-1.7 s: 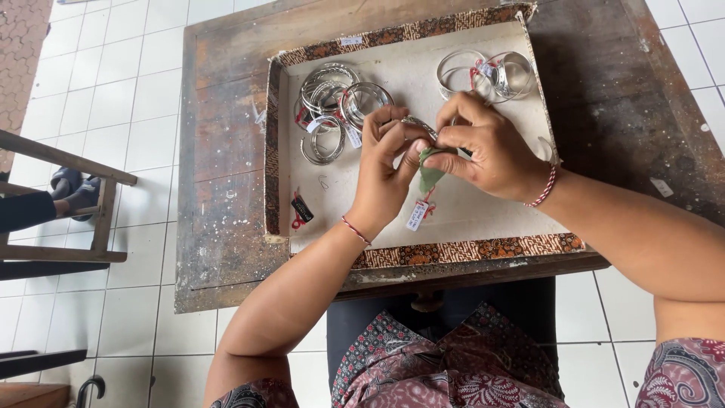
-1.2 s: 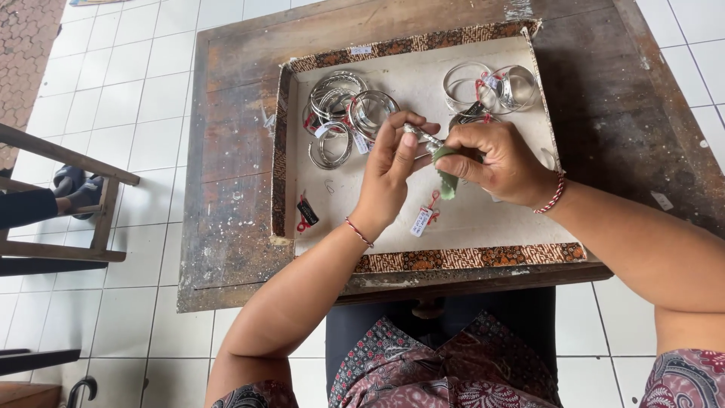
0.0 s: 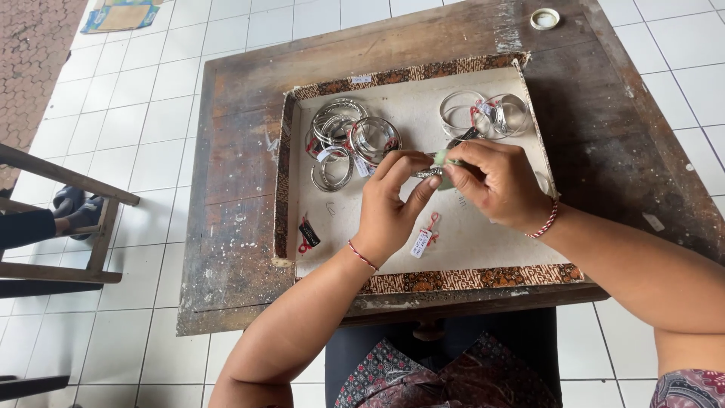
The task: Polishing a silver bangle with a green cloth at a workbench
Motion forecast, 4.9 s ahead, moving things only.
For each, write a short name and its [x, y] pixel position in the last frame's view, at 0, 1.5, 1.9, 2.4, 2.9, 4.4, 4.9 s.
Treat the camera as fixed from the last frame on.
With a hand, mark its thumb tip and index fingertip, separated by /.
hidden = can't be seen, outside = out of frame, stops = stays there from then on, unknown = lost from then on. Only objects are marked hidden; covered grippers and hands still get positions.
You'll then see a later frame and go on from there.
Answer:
open silver bangle with ornate ends: [433, 171] [443, 186] [445, 187] [445, 183] [446, 181] [438, 164] [438, 170]
green polishing cloth: [445, 167] [450, 173] [450, 169] [454, 168] [452, 158] [463, 162] [471, 146]
left hand: [438, 177]/[431, 170] [442, 179]/[441, 192] [442, 177]/[443, 190] [439, 179]/[440, 190] [446, 187]/[442, 193] [409, 164]/[418, 179] [417, 165]/[415, 183]
right hand: [448, 163]/[442, 166] [446, 167]/[450, 156] [446, 164]/[450, 153] [448, 162]/[454, 149] [445, 160]/[456, 156] [460, 155]/[458, 165] [483, 117]/[469, 145]

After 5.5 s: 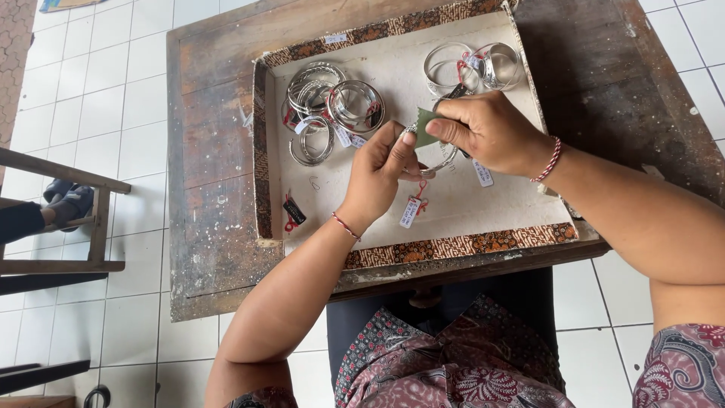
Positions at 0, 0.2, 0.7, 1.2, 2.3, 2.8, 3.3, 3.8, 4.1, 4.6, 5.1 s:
open silver bangle with ornate ends: [428, 147] [422, 143] [425, 142] [422, 140] [420, 133] [417, 134] [418, 135] [414, 121] [434, 123] [434, 124] [428, 119]
green polishing cloth: [427, 127] [434, 130] [434, 131] [434, 129] [437, 127] [435, 128] [439, 124] [443, 114] [446, 101] [446, 102] [445, 107]
left hand: [415, 135]/[418, 152] [402, 130]/[408, 147] [405, 133]/[404, 151] [403, 133]/[409, 147] [403, 131]/[407, 142] [396, 127]/[406, 139] [396, 127]/[407, 137] [396, 123]/[407, 131] [421, 141]/[422, 145] [428, 147]/[424, 117] [438, 155]/[407, 91]
right hand: [430, 119]/[443, 136] [431, 129]/[430, 136] [431, 134]/[433, 130] [430, 130]/[434, 135] [430, 114]/[430, 129] [430, 120]/[431, 128] [437, 114]/[441, 133] [435, 108]/[433, 116] [448, 84]/[437, 106] [452, 83]/[439, 109] [448, 91]/[439, 114]

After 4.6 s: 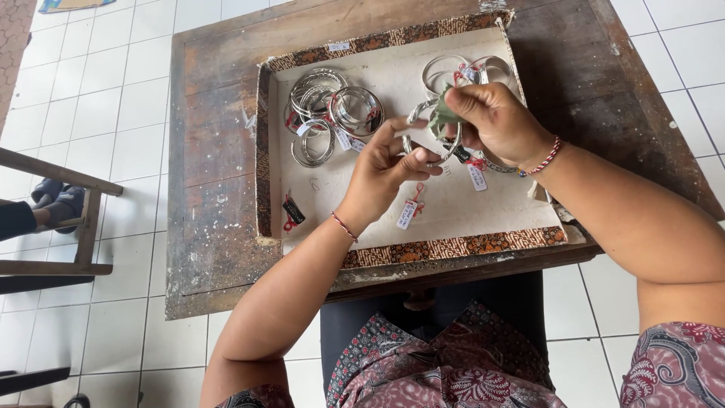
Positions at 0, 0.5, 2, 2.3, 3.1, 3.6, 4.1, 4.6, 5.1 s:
open silver bangle with ornate ends: [433, 131] [427, 127] [420, 128] [425, 136] [409, 125] [436, 149] [416, 131] [406, 125] [397, 119]
green polishing cloth: [444, 111] [443, 116] [446, 128] [442, 125] [440, 135] [445, 134] [444, 129] [437, 126] [423, 118]
left hand: [427, 153]/[423, 125] [436, 161]/[408, 99] [429, 162]/[399, 95] [437, 170]/[406, 100] [428, 156]/[393, 96] [442, 187]/[434, 121] [428, 161]/[403, 100] [425, 155]/[391, 94] [419, 149]/[379, 94]
right hand: [450, 94]/[438, 118] [446, 101]/[437, 123] [436, 121]/[443, 134] [441, 105]/[440, 135] [428, 137]/[430, 140] [443, 120]/[453, 143] [430, 127]/[444, 144] [441, 110]/[425, 113] [437, 124]/[444, 96]

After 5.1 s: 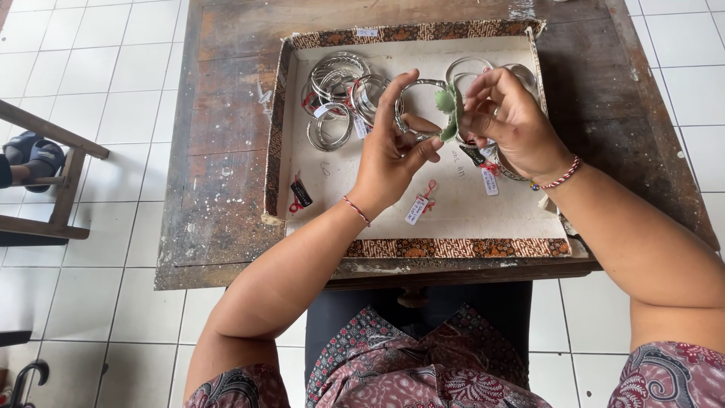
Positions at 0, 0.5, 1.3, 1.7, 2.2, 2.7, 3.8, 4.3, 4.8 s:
open silver bangle with ornate ends: [425, 109] [435, 121] [436, 117] [442, 122] [439, 125] [437, 129] [430, 125] [422, 116] [438, 119]
left hand: [442, 142]/[411, 81] [450, 154]/[429, 95] [445, 153]/[420, 79] [452, 156]/[430, 89] [450, 157]/[432, 90] [448, 156]/[435, 89] [446, 151]/[428, 93] [442, 140]/[414, 86] [453, 152]/[428, 88]
right hand: [463, 119]/[473, 93] [460, 120]/[471, 140] [459, 117]/[456, 113] [475, 102]/[465, 116] [461, 113]/[461, 128] [466, 108]/[448, 124] [449, 127]/[450, 131] [472, 127]/[454, 132] [457, 132]/[458, 132]

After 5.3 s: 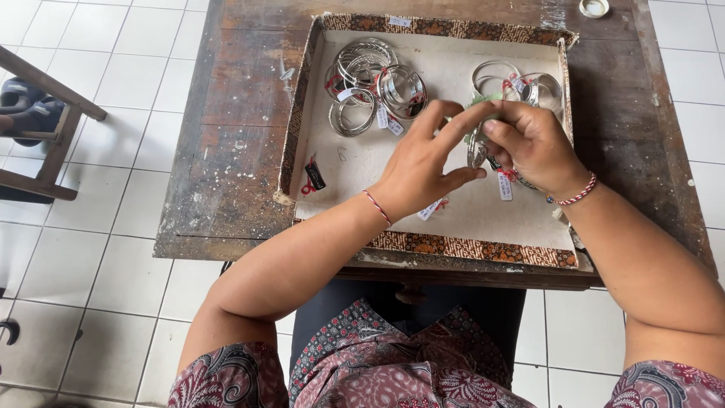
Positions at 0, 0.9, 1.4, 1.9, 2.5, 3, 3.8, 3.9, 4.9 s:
open silver bangle with ornate ends: [476, 144] [479, 145] [479, 164] [483, 153] [484, 155] [486, 152] [468, 186] [467, 184] [490, 160]
green polishing cloth: [481, 110] [489, 118] [480, 134] [475, 132] [484, 134] [467, 145] [487, 150] [485, 151] [475, 151]
left hand: [483, 172]/[486, 101] [491, 182]/[480, 110] [482, 164]/[487, 145] [492, 185]/[487, 119] [488, 188]/[505, 137] [496, 189]/[493, 123] [480, 153]/[484, 180] [479, 152]/[482, 181] [496, 192]/[510, 137]
right hand: [485, 122]/[478, 131] [479, 120]/[502, 136] [476, 137]/[492, 138] [480, 123]/[498, 135] [482, 138]/[483, 140] [471, 131]/[487, 135] [483, 160]/[493, 167] [485, 164]/[490, 170] [478, 137]/[483, 139]

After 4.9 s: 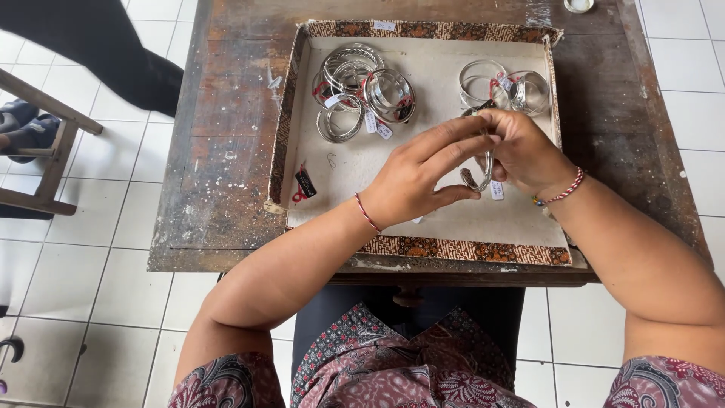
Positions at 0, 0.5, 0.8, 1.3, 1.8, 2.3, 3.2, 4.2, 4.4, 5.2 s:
open silver bangle with ornate ends: [479, 161] [477, 159] [471, 145] [456, 178] [456, 192] [469, 148] [472, 154] [470, 154] [477, 157] [478, 159]
green polishing cloth: [464, 152] [461, 152] [461, 137] [472, 139] [459, 165] [467, 127] [450, 145] [471, 127] [478, 115] [459, 142]
left hand: [486, 193]/[496, 138] [490, 193]/[487, 128] [476, 174]/[473, 121] [455, 141]/[472, 168] [457, 146]/[480, 189] [469, 169]/[469, 129] [482, 188]/[481, 122] [470, 175]/[471, 132] [486, 195]/[486, 121] [490, 193]/[486, 121]
right hand: [468, 138]/[473, 140] [467, 128]/[476, 136] [465, 132]/[485, 135] [464, 146]/[483, 147] [458, 167]/[467, 167] [463, 132]/[491, 141] [452, 140]/[477, 144] [472, 136]/[491, 131] [472, 127]/[486, 138] [467, 127]/[476, 129]

